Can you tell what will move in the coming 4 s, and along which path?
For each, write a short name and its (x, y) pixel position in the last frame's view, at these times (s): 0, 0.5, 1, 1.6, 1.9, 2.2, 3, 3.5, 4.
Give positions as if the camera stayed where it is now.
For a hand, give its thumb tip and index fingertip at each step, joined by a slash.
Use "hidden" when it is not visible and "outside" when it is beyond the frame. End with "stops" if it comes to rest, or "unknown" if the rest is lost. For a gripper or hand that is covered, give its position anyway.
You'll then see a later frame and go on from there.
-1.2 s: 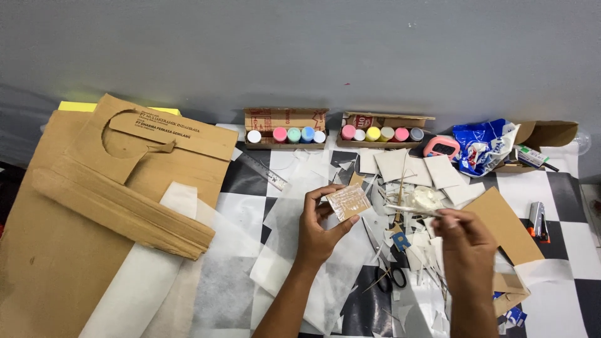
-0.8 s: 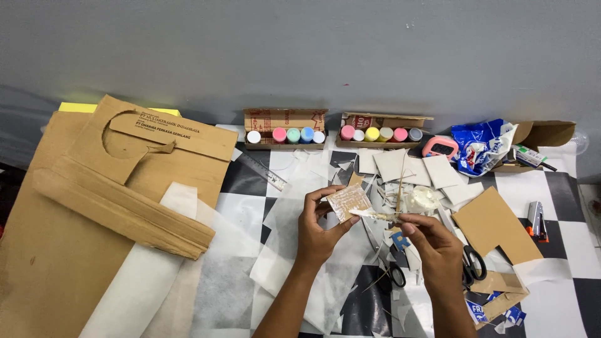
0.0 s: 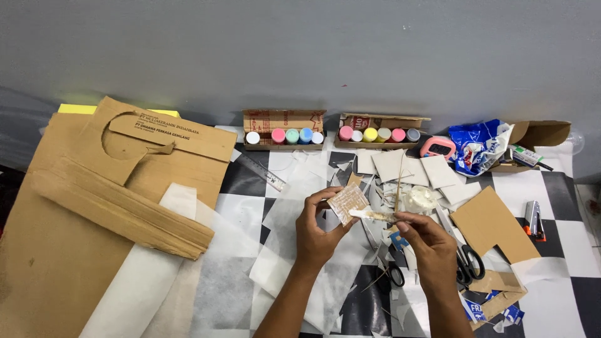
flat glue spreader stick: (377, 216) (390, 212) (386, 213) (388, 210) (387, 210) (382, 217) (382, 216) (374, 224) (381, 214)
right hand: (400, 228)/(399, 216) (411, 223)/(411, 213) (405, 222)/(404, 212) (405, 222)/(404, 212) (409, 219)/(404, 212) (405, 225)/(399, 220) (406, 226)/(403, 220) (398, 237)/(394, 228) (402, 228)/(400, 221)

